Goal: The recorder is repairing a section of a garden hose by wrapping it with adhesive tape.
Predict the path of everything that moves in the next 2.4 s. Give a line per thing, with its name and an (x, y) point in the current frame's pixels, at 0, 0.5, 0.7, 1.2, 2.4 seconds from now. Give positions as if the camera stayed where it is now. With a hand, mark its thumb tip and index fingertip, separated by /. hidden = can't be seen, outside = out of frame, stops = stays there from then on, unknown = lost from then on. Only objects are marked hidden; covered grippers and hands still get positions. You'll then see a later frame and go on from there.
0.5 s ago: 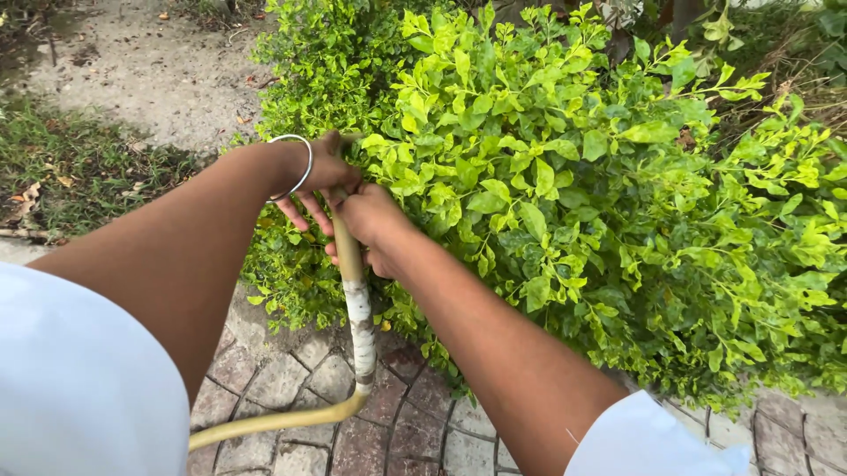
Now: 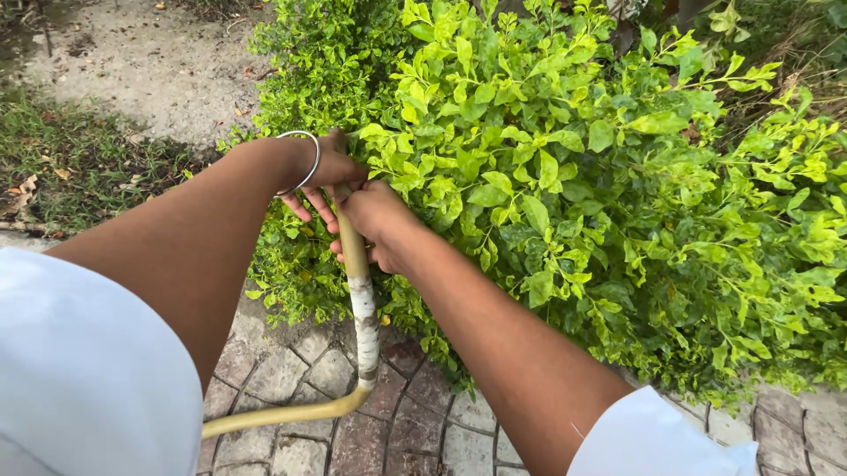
yellow garden hose with white tape: (361, 291) (359, 295) (359, 295) (356, 302) (309, 313)
left hand: (365, 180)/(352, 171) (358, 191)/(351, 171) (359, 193)/(352, 163) (361, 198)/(349, 165) (279, 200)/(272, 175)
right hand: (336, 191)/(334, 203) (338, 199)/(335, 204) (338, 201)/(335, 204) (331, 201)/(330, 211) (257, 217)/(260, 209)

